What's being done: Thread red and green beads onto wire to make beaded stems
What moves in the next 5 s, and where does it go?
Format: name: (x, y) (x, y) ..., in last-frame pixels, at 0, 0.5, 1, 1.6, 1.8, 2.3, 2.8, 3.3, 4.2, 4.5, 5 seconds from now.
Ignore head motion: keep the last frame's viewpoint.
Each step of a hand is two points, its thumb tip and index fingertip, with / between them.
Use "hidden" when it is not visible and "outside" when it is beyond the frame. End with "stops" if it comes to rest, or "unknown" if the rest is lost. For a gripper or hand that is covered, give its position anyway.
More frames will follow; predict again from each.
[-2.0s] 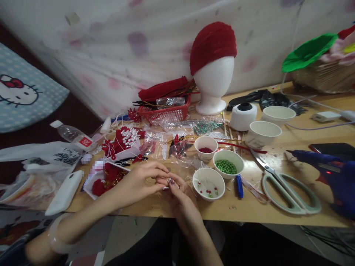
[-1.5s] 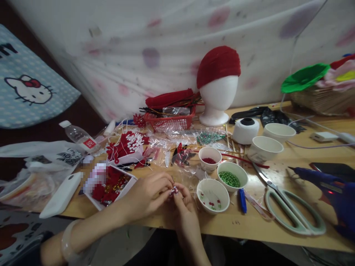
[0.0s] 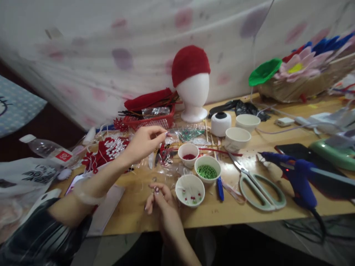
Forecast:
thin white beading wire: (161, 174) (155, 196) (154, 193) (142, 182) (160, 186) (162, 186) (149, 185) (143, 191) (146, 199) (147, 197) (137, 196)
left hand: (168, 136)/(170, 140) (151, 199)/(157, 198) (149, 199)/(155, 198) (126, 166)/(124, 179) (167, 157)/(165, 166) (169, 170)/(173, 170) (150, 179)/(148, 185) (149, 181)/(149, 185) (142, 202)/(147, 198) (142, 204)/(149, 200) (123, 194)/(126, 195)
right hand: (157, 187)/(150, 189) (157, 188)/(154, 181) (156, 189)/(153, 182) (154, 191)/(151, 189) (154, 191)/(151, 190) (153, 192)/(149, 196) (150, 192)/(145, 191) (144, 197)/(137, 199) (145, 197)/(142, 205) (145, 198)/(145, 210) (152, 193)/(151, 195)

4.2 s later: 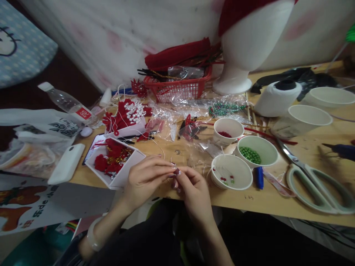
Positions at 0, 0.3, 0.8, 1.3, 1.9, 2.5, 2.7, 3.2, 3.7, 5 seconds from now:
thin white beading wire: (175, 170) (175, 169) (167, 165) (161, 161) (162, 170) (161, 173) (165, 170) (174, 168) (187, 151) (186, 149)
left hand: (170, 173)/(178, 170) (170, 174)/(178, 172) (150, 161)/(153, 163) (137, 153)/(138, 155) (144, 155)/(144, 155) (142, 152)/(142, 154) (134, 148)/(135, 152) (177, 138)/(170, 150) (212, 93)/(200, 111) (207, 69)/(202, 105)
right hand: (175, 169)/(170, 175) (175, 169)/(173, 180) (186, 166)/(182, 168) (187, 167)/(185, 164) (183, 175)/(182, 191) (187, 176)/(182, 185) (188, 172)/(180, 181) (179, 171)/(173, 178) (179, 169)/(172, 177) (178, 166)/(175, 174)

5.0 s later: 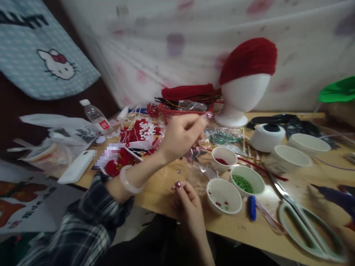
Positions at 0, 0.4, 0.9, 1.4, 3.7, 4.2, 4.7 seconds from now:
thin white beading wire: (186, 168) (177, 171) (169, 193) (170, 187) hidden hidden (184, 181)
left hand: (205, 117)/(200, 138) (228, 69)/(227, 98) (158, 191)/(158, 195) (170, 189)/(171, 196) unknown
right hand: (178, 183)/(173, 191) (176, 183)/(173, 190) (181, 186)/(178, 197) (172, 188)/(166, 199) unknown

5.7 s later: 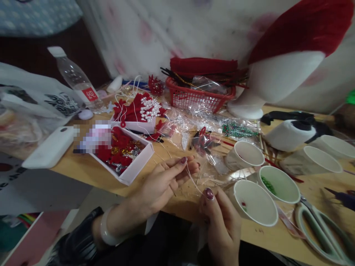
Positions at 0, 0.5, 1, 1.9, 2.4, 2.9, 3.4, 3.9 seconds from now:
thin white beading wire: (193, 180) (196, 180) (196, 187) (188, 198) (188, 188) (195, 191) (186, 186) (186, 187)
left hand: (189, 162)/(191, 160) (194, 165)/(199, 170) (197, 197)/(203, 212) (170, 162)/(185, 151) (193, 184)/(196, 178) (194, 188)/(193, 195) (184, 175)/(189, 184) (182, 178)/(185, 184)
right hand: (210, 190)/(205, 210) (206, 190)/(200, 179) (196, 193)/(195, 191) unknown

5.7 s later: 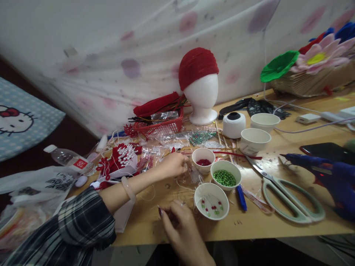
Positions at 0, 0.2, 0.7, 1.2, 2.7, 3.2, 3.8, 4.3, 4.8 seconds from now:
thin white beading wire: (161, 208) (161, 208) (161, 209) (162, 205) (165, 206) (166, 209) (164, 213) (163, 217) (165, 216)
clear plastic bag of tiny beads: (187, 175) (187, 170) (187, 168) (183, 170) stops
left hand: (185, 169)/(192, 170) (185, 161)/(188, 163) (178, 155)/(177, 162) (160, 191)/(161, 197) (166, 202)/(165, 204) (168, 205)/(167, 207) (164, 210)/(166, 210) (162, 213)/(164, 211) (163, 215)/(165, 211)
right hand: (163, 211)/(160, 220) (162, 212)/(159, 220) (163, 211)/(159, 219) (170, 213)/(164, 212) (169, 212)/(168, 219) (170, 214)/(168, 222) (170, 218)/(168, 226) (168, 220)/(166, 228) (168, 218)/(170, 223)

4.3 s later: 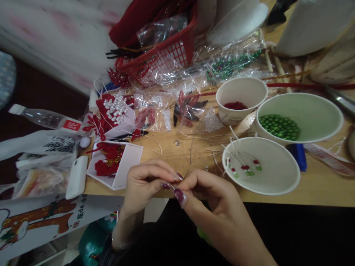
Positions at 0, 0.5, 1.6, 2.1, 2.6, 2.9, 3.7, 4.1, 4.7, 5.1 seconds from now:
thin white beading wire: (172, 187) (175, 186) (175, 186) (174, 189) (175, 187) (170, 184) (167, 176) (169, 172) (166, 175) (166, 175)
left hand: (171, 183)/(173, 180) (172, 184)/(174, 180) (172, 188)/(177, 183) (170, 188)/(176, 183) (171, 187)/(179, 182) (167, 184)/(176, 180) (162, 175)/(165, 177) (166, 169)/(168, 172) (162, 171)/(166, 174) (163, 170)/(166, 174)
right hand: (180, 190)/(178, 201) (179, 190)/(183, 195) (174, 186)/(182, 192) (172, 189)/(178, 195) (175, 188)/(181, 193) (169, 185)/(172, 189) (175, 181)/(164, 183) (176, 176)/(164, 174) (169, 176)/(163, 178) (167, 178)/(164, 180)

